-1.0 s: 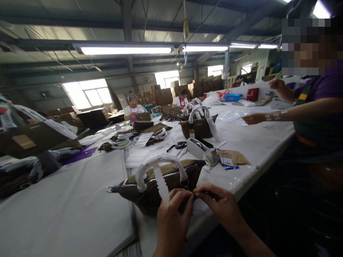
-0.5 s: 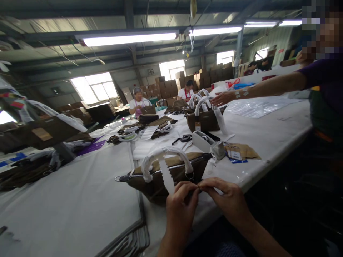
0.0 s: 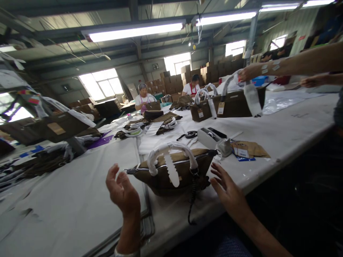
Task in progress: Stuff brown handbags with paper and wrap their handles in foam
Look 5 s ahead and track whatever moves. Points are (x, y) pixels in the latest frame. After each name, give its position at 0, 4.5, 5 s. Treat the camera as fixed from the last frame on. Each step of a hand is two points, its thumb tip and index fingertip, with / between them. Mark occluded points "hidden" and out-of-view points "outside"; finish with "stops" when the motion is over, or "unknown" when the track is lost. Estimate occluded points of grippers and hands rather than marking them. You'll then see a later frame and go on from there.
brown handbag with foam-wrapped handles: (167, 118) (164, 121) (166, 104)
right hand: (211, 178)/(212, 165) (171, 128)/(171, 125) (164, 85)/(166, 85)

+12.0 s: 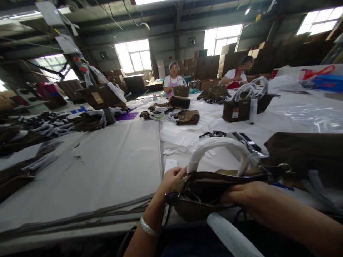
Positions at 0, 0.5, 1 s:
brown handbag with foam-wrapped handles: (214, 191) (215, 190) (219, 185)
left hand: (189, 168)/(186, 175) (183, 184)/(189, 194) (212, 191)/(208, 174)

